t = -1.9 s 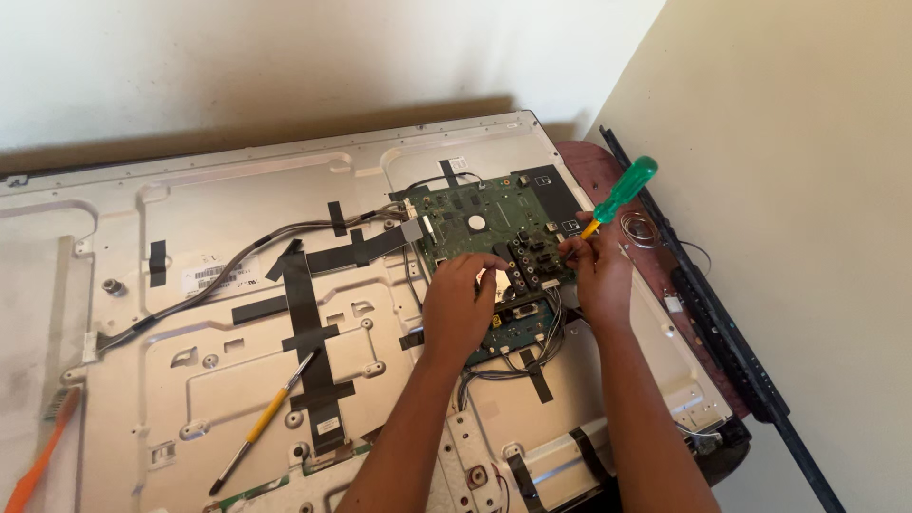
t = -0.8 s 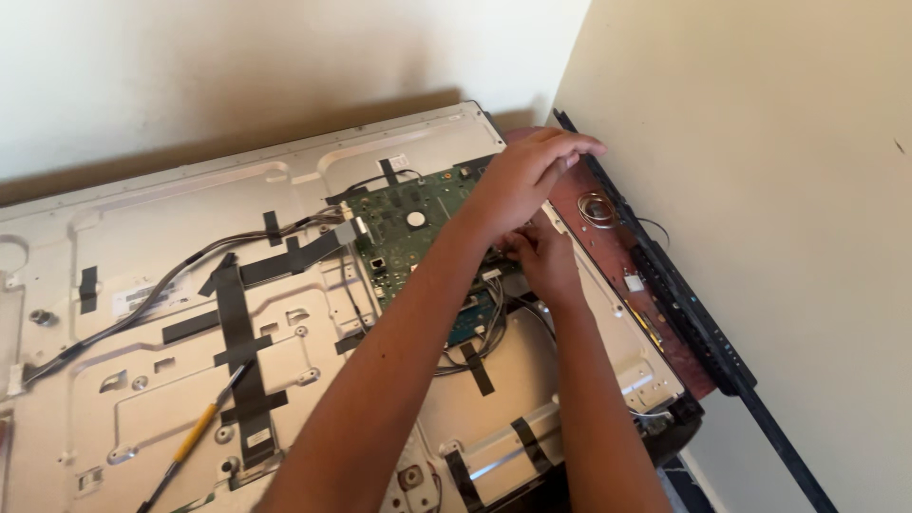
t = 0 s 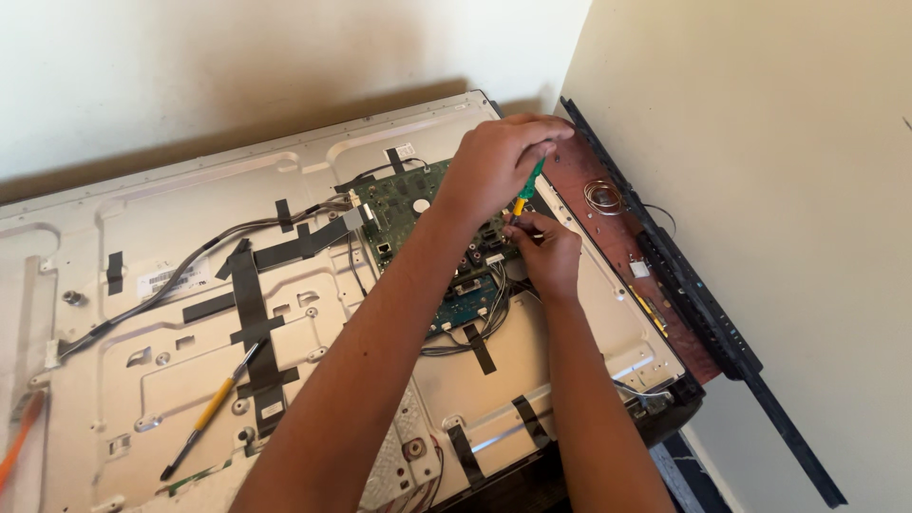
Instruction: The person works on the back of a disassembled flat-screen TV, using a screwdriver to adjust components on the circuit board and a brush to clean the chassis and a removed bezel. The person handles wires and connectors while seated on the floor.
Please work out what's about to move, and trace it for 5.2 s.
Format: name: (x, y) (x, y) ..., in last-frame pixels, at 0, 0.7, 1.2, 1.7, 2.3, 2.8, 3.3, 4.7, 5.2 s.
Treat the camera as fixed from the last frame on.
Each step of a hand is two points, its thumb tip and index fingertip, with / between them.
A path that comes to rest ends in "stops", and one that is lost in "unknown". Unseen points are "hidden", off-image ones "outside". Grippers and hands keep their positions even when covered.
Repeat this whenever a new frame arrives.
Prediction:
green-handled screwdriver: (526, 192) (534, 190) (524, 189) (437, 196) (155, 361) (147, 385) stops
thin yellow screwdriver: (212, 408) (212, 408) (212, 408) (212, 408) (212, 408) (212, 408) (202, 400) (433, 248) (428, 252)
left hand: (555, 145)/(570, 131) (561, 154)/(576, 129) (560, 142)/(528, 140) (388, 162)/(376, 137) (63, 380)/(66, 370) (174, 418)/(152, 401) (209, 413)/(186, 407) (399, 270)/(406, 261) (399, 270)/(405, 261)
right hand: (508, 231)/(512, 216) (509, 230)/(511, 220) (506, 231)/(511, 218) (478, 239)/(486, 215) (389, 312)/(388, 281) (430, 288)/(431, 256) (405, 306)/(402, 274) (423, 248)/(422, 250) (422, 257)/(422, 253)

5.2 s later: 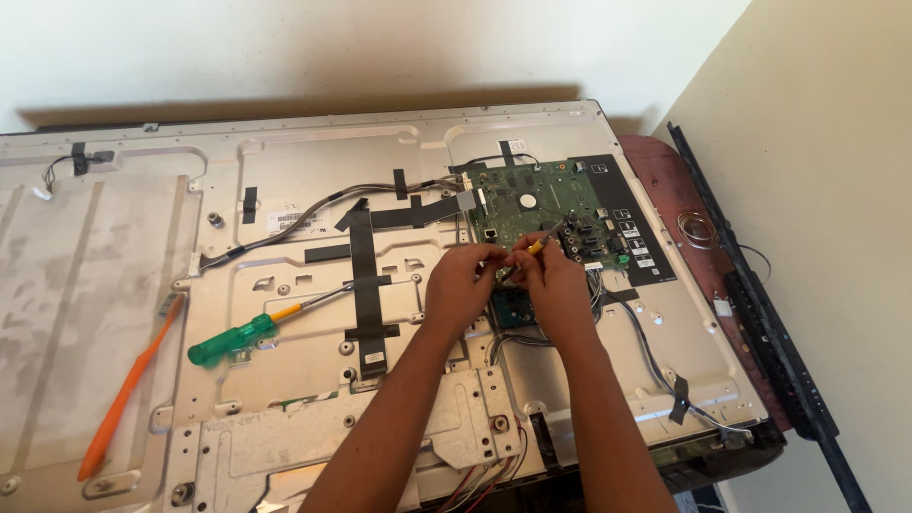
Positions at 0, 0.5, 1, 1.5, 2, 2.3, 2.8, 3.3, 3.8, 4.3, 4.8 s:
thin yellow screwdriver: (533, 249) (522, 250) (521, 253) (511, 255) (516, 253) (515, 249) (516, 246) (523, 244) (532, 249) (519, 257) (522, 246)
left hand: (497, 261)/(503, 254) (502, 250)/(508, 237) (527, 242)/(541, 224) (514, 237)/(529, 228) (526, 253)/(526, 229) (524, 259)/(509, 246) (523, 255)/(518, 240) (534, 253)/(530, 221) (548, 211)/(532, 253) (543, 223)/(510, 253) (549, 229)/(536, 215)
right hand: (522, 253)/(520, 249) (506, 254)/(516, 250) (515, 264)/(517, 261) (512, 274)/(512, 262) (509, 274)/(513, 253) (510, 270)/(513, 257) (507, 267)/(513, 263) (513, 276)/(517, 267) (521, 274)/(527, 276) (511, 279)/(509, 271) (524, 273)/(527, 272)

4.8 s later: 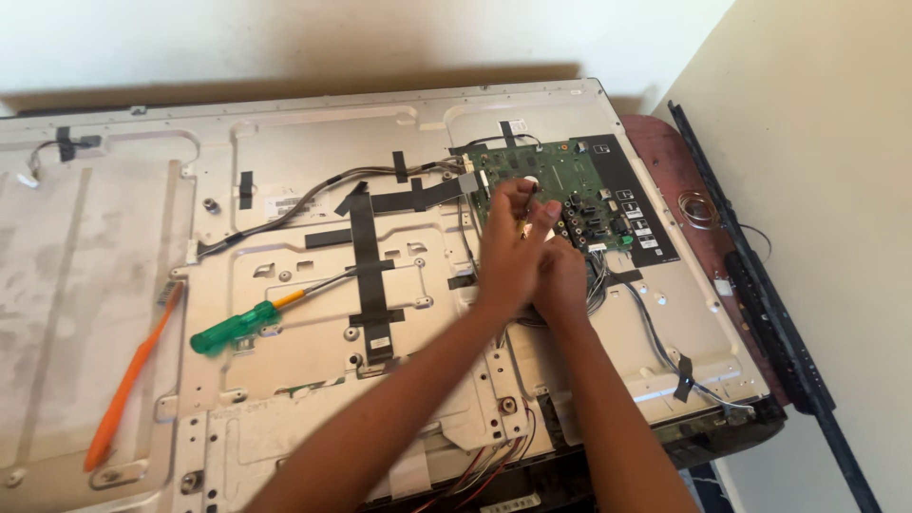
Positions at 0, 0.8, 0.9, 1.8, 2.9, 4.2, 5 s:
thin yellow screwdriver: (527, 228) (532, 232) (522, 227) (533, 222) (520, 226) (525, 220) (500, 230)
left hand: (556, 210)/(542, 196) (540, 188)/(503, 224) (541, 186)/(507, 221) (557, 194)/(547, 204) (532, 208)/(535, 202) (546, 215)/(530, 201) (527, 218)/(533, 204)
right hand: (528, 256)/(530, 255) (534, 240)/(528, 217) (512, 250)/(504, 232) (526, 239)/(529, 230) (508, 238)/(518, 230) (508, 208)/(508, 207) (485, 244)/(488, 225)

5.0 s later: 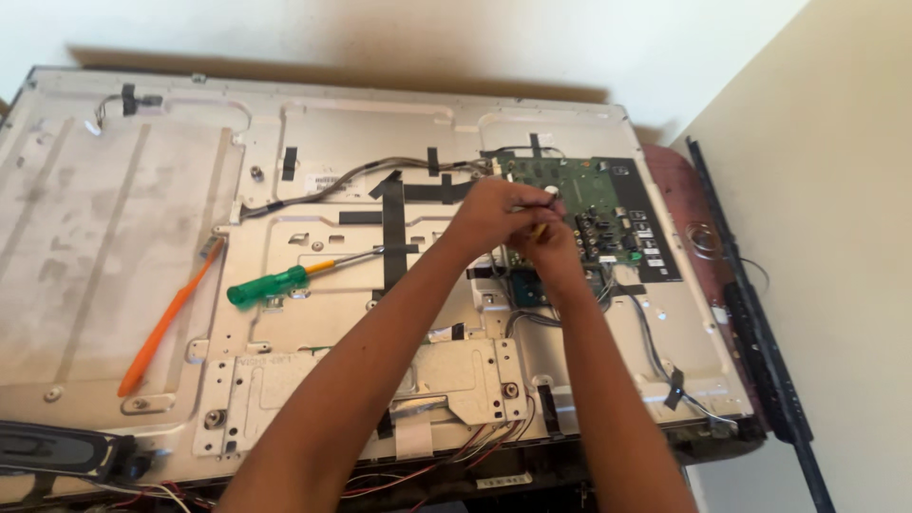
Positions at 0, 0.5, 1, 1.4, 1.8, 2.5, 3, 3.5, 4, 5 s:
green-handled screwdriver: (304, 272) (304, 272) (304, 272) (315, 249) (340, 236) (314, 264) stops
thin yellow screwdriver: (532, 222) (373, 295) (340, 295) stops
orange toothbrush: (170, 315) (170, 315) (170, 315) (170, 315) (170, 315) (170, 315) (210, 246) (572, 258) (574, 282) (632, 303)
left hand: (555, 216)/(562, 205) (413, 297)/(423, 295) (360, 285)/(361, 266) (331, 258)/(321, 236) (339, 244)/(342, 228) (262, 261)/(252, 236) (213, 251)/(205, 237) (432, 320)/(406, 276) (423, 310)/(411, 284) (425, 311)/(413, 288)
right hand: (508, 239)/(513, 222) (514, 282)/(517, 266) (474, 287)/(475, 267) (466, 289)/(467, 268) (458, 295)/(459, 274) (518, 284)/(521, 259) (450, 297)/(447, 273) (578, 275)/(571, 265) (578, 293)/(578, 274) (653, 318)/(647, 299)

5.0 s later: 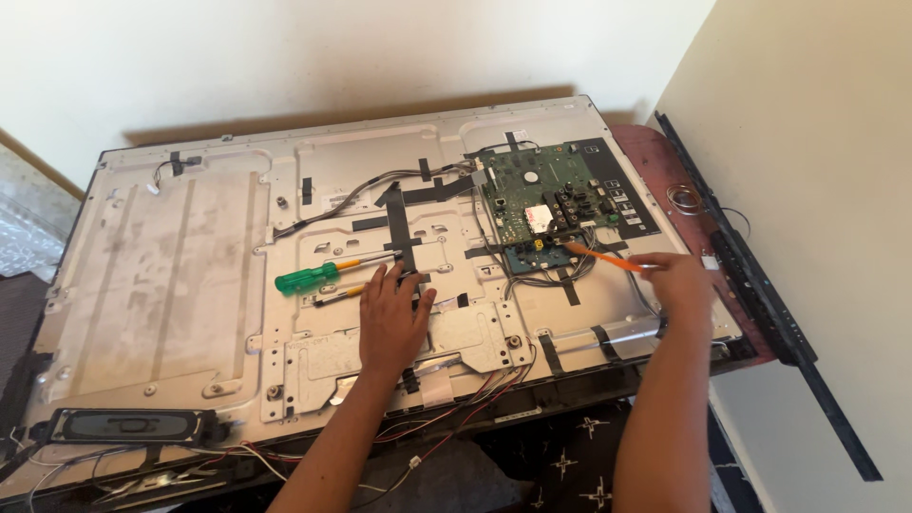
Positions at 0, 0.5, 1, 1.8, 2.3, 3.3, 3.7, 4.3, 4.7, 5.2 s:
orange toothbrush: (614, 261) (587, 260) (578, 263) (607, 257) (614, 262) (580, 248) (553, 241) (563, 239) (563, 238) (575, 230)
right hand: (638, 273)/(631, 258) (618, 269)/(612, 256) (609, 271)/(599, 260) (631, 281)/(628, 264) (641, 287)/(636, 268) (608, 256)/(598, 244) (568, 255)/(565, 238) (578, 255)/(572, 236) (578, 253)/(572, 238) (588, 243)/(579, 230)

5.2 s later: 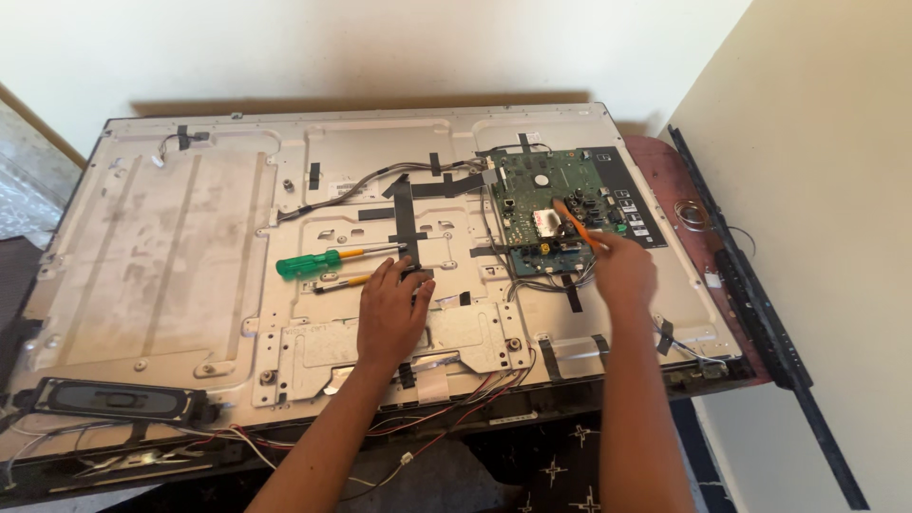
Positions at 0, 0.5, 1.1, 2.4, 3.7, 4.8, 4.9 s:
orange toothbrush: (587, 237) (597, 247) (597, 242) (611, 241) (597, 238) (593, 238) (587, 233)
right hand: (597, 251)/(589, 237) (610, 265)/(607, 245) (606, 257)/(604, 241) (628, 258)/(625, 242) (609, 252)/(605, 235) (606, 255)/(602, 236) (595, 249)/(590, 230)

